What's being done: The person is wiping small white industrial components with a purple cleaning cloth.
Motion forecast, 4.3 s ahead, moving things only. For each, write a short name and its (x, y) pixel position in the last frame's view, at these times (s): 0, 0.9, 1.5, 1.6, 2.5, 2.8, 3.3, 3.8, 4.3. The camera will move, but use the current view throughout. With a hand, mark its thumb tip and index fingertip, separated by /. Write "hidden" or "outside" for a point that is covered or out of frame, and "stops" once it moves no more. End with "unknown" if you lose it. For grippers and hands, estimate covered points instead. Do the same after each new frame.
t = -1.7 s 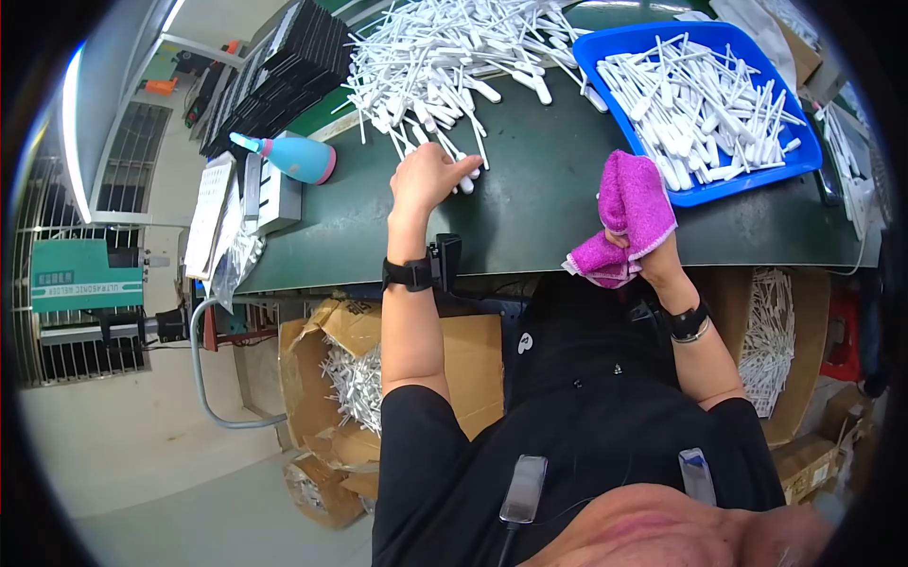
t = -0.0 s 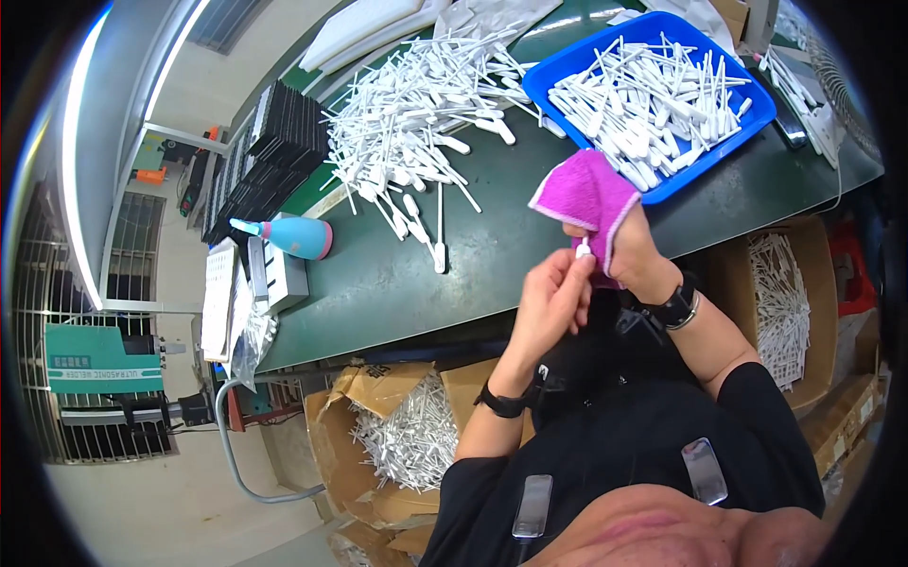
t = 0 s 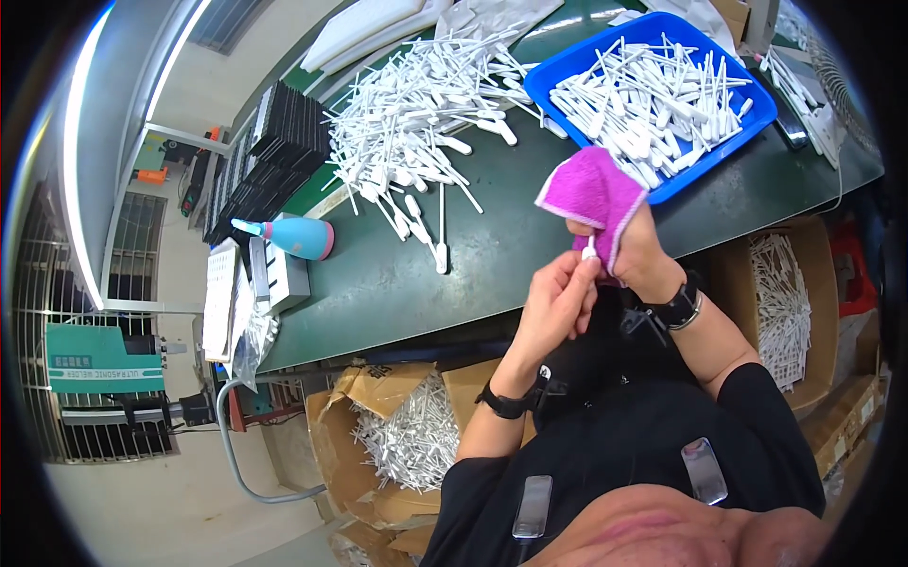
purple cleaning cloth: (594, 197) (584, 254) (602, 250) (601, 253) (612, 244) (610, 244) (598, 223) (582, 223) (590, 262)
white plastic stem component: (589, 247) (527, 200) hidden hidden hidden hidden hidden hidden hidden
white plastic stem component: (441, 234) (441, 234) (441, 234) (441, 234) (462, 215) (486, 209) (522, 207) (574, 219) (541, 204)
left hand: (585, 266)/(588, 268) (507, 164)/(534, 182) (552, 78)/(565, 96) (531, 96)/(541, 111) (466, 224)/(471, 223) (492, 226)/(499, 220) (535, 245)/(541, 239) (590, 271)/(594, 280) (513, 166)/(534, 178)
right hand: (609, 172)/(596, 181) (571, 256)/(552, 236) (587, 259)/(574, 227) (586, 264)/(571, 221) (597, 241)/(587, 207) (597, 238)/(584, 217) (609, 186)/(587, 186) (579, 206)/(564, 214) (574, 259)/(559, 240)

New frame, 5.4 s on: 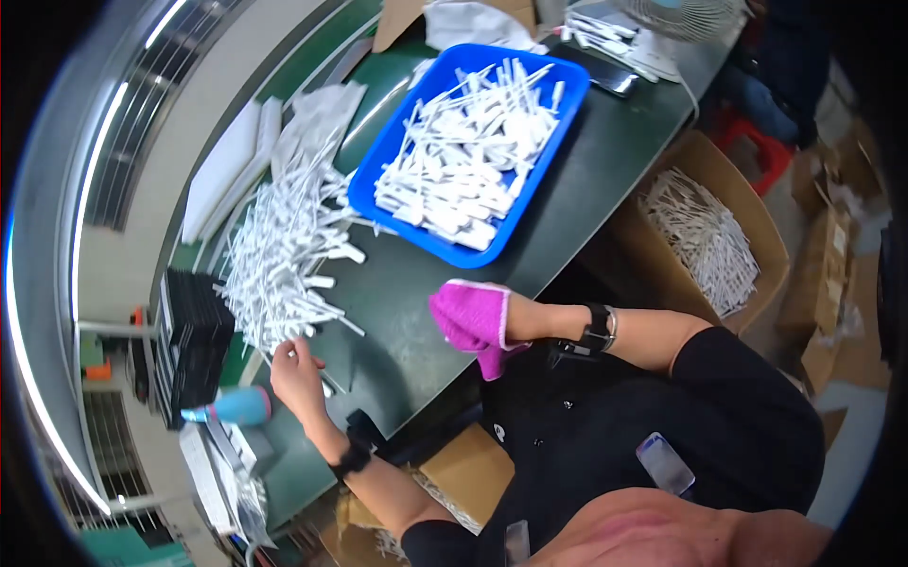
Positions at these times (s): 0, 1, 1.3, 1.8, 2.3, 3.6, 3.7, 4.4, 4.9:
purple cleaning cloth: (472, 319) (477, 305) (421, 302) (429, 306) (437, 336) (491, 304) (494, 313) (480, 311) (488, 305)
white plastic stem component: hidden (363, 313) hidden hidden hidden (423, 238) (397, 198) hidden hidden
left hand: (312, 334)/(308, 340) (379, 331)/(366, 314) (445, 339)/(453, 342) (431, 340)/(438, 345) (378, 324)/(383, 321) (363, 185)/(378, 188) (352, 169)/(371, 174) (330, 369)/(330, 382) (340, 375)/(342, 367)
right hand: (458, 315)/(442, 304) (463, 284)/(448, 277) (424, 281)/(404, 293) (412, 303)/(399, 289) (423, 359)/(403, 339) (481, 288)/(452, 297) (477, 288)/(457, 298) (476, 280)/(463, 298) (491, 267)/(461, 292)

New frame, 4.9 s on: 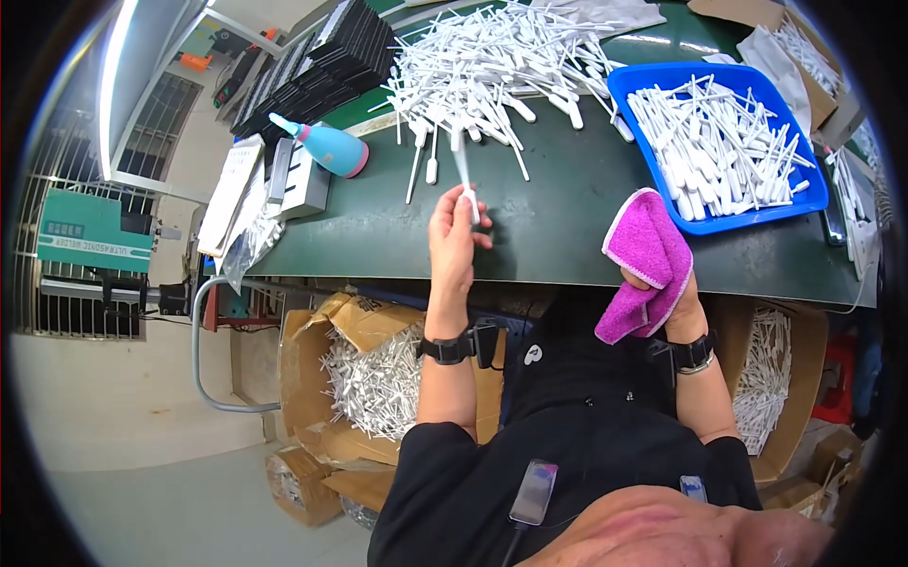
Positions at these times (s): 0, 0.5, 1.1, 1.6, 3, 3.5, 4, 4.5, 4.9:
purple cleaning cloth: (647, 259) (644, 262) (639, 247) (664, 232) (624, 261) (629, 267) (632, 261) stops
white plastic stem component: (465, 181) (499, 176) (516, 193) (542, 181) (659, 158) hidden hidden hidden hidden
white plastic stem component: (433, 157) (433, 157) (433, 157) (433, 157) (433, 157) (433, 157) (436, 169) (445, 216) (470, 199)
left hand: (467, 198)/(473, 193) (492, 195)/(498, 183) (511, 211)/(511, 192) (534, 212)/(533, 192) (583, 93)/(595, 120) (528, 125)/(511, 132) (427, 179)/(415, 188) (460, 218)/(441, 233) (475, 227)/(464, 228)
right hand: (676, 238)/(637, 230) (667, 236)/(632, 220) (678, 215)/(644, 189) (685, 207)/(652, 186) (614, 252)/(597, 218) (642, 247)/(617, 233) (648, 234)/(625, 246) (651, 236)/(625, 243) (654, 233)/(628, 239)

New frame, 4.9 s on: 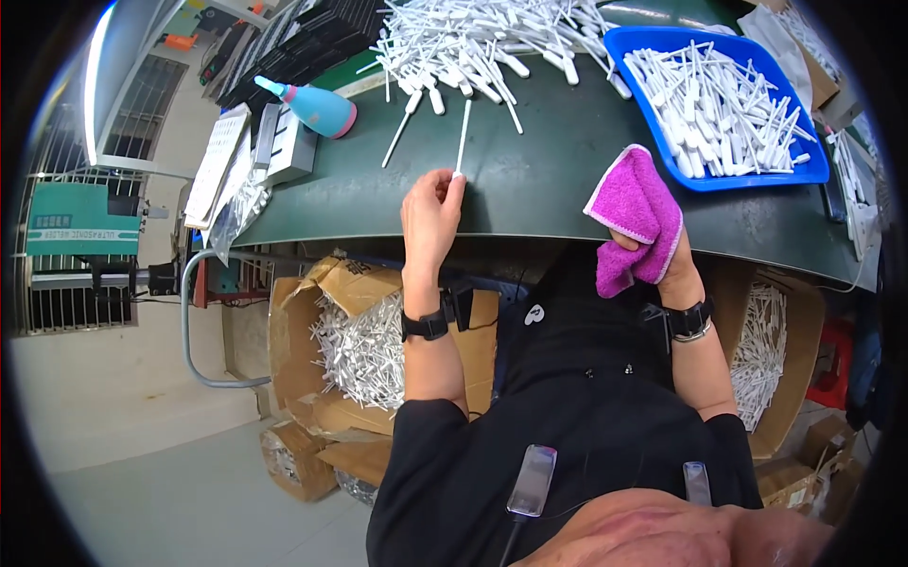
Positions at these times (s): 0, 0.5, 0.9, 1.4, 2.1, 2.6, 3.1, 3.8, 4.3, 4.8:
purple cleaning cloth: (636, 214) (632, 216) (629, 218) (631, 186) (638, 217) (613, 233) (655, 227) (636, 219) stops
white plastic stem component: (461, 153) (492, 144) (497, 148) (553, 152) (651, 144) (582, 142) hidden hidden hidden hidden
left hand: (466, 183)/(455, 185) (491, 161)/(507, 156) (492, 169)/(508, 165) (546, 192)/(563, 184) (604, 219)/(593, 224) (585, 107)/(601, 124) (640, 57)/(638, 76) (422, 103)/(396, 111) (519, 120)/(536, 118) (519, 136)/(533, 134)
right hand: (653, 191)/(626, 196) (650, 191)/(617, 175) (648, 192)/(618, 190) (657, 157)/(629, 147) (633, 199)/(615, 189) (612, 219)/(600, 183) (653, 201)/(625, 185) (639, 192)/(610, 203) (650, 188)/(621, 181) (651, 184)/(625, 180)

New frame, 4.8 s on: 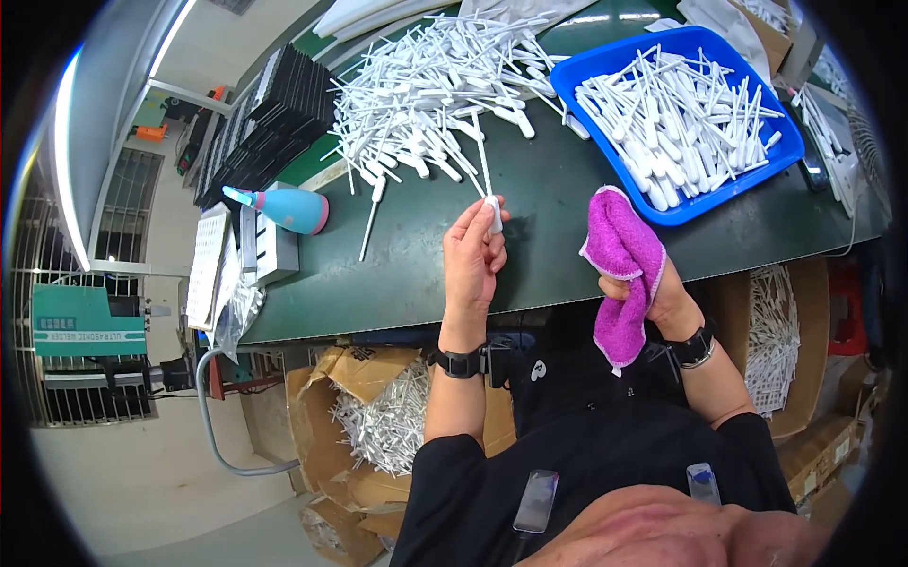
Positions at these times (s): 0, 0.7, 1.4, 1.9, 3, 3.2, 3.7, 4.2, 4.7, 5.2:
purple cleaning cloth: (621, 264) (601, 240) (585, 265) (609, 259) (613, 252) (614, 255) (614, 255) (598, 225) (625, 236) (582, 254)
white plastic stem component: (488, 184) (580, 290) (541, 189) hidden hidden hidden hidden hidden hidden hidden
white plastic stem component: (373, 211) (373, 211) (373, 211) (373, 211) (450, 173) (462, 180) (469, 183) (512, 190) (593, 278) (560, 183)
left hand: (486, 207)/(500, 199) (578, 277)/(594, 302) (544, 175)/(561, 191) (598, 62)/(611, 82) (456, 188)/(455, 169) (465, 197)/(468, 180) (469, 204)/(475, 189) (514, 222)/(515, 197) (574, 276)/(578, 307) (530, 223)/(533, 232)
right hand: (627, 225)/(600, 228) (617, 177)/(585, 180) (573, 258)/(558, 220) (593, 252)/(578, 218) (615, 225)/(596, 199) (619, 227)/(595, 204) (618, 227)/(593, 206) (630, 194)/(599, 175) (630, 173)/(616, 172) (582, 249)/(573, 217)

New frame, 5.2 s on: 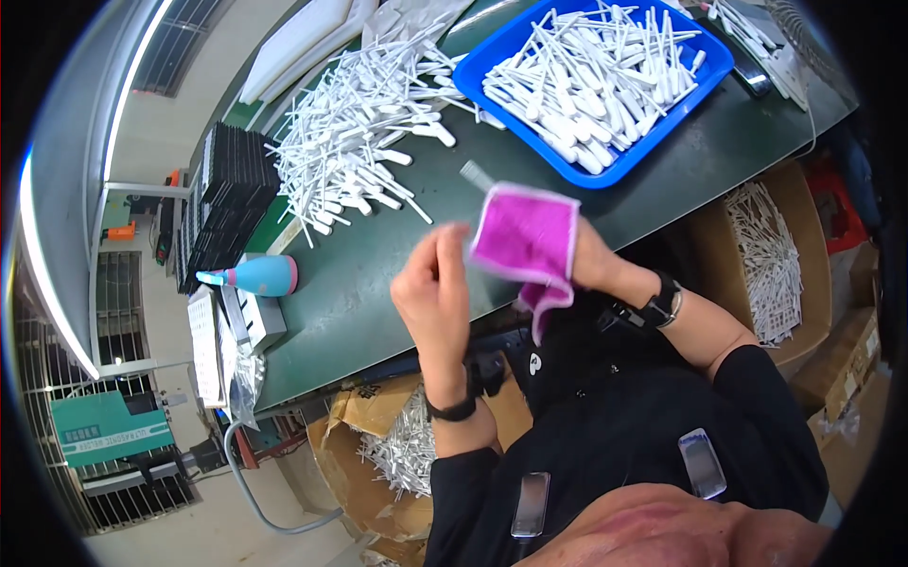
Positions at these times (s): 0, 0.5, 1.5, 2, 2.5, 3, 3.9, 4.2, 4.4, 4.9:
purple cleaning cloth: (528, 244) (526, 264) (544, 250) (546, 251) (545, 253) (544, 251) (540, 220) (570, 187) (523, 230) (515, 274)
white plastic stem component: (485, 183) (444, 156) hidden hidden hidden hidden hidden hidden hidden hidden
white plastic stem component: hidden hidden hidden (397, 222) (371, 254) (328, 253) (476, 221) (554, 267) (515, 211) (455, 236)
left hand: (461, 233)/(470, 240) (363, 136)/(395, 131) (408, 208)/(399, 222) (402, 215)/(398, 209) (375, 272)/(351, 257) (335, 272)/(344, 264) (464, 258)/(486, 249) (543, 298)/(559, 323) (537, 270)/(534, 276) (425, 211)/(449, 211)
right hand: (525, 239)/(509, 212) (528, 258)/(503, 241) (546, 231)/(528, 211) (547, 239)/(529, 208) (547, 240)/(529, 211) (545, 238)/(528, 210) (566, 171)/(537, 166) (564, 152)/(548, 164) (517, 237)/(509, 204) (504, 276)/(485, 261)

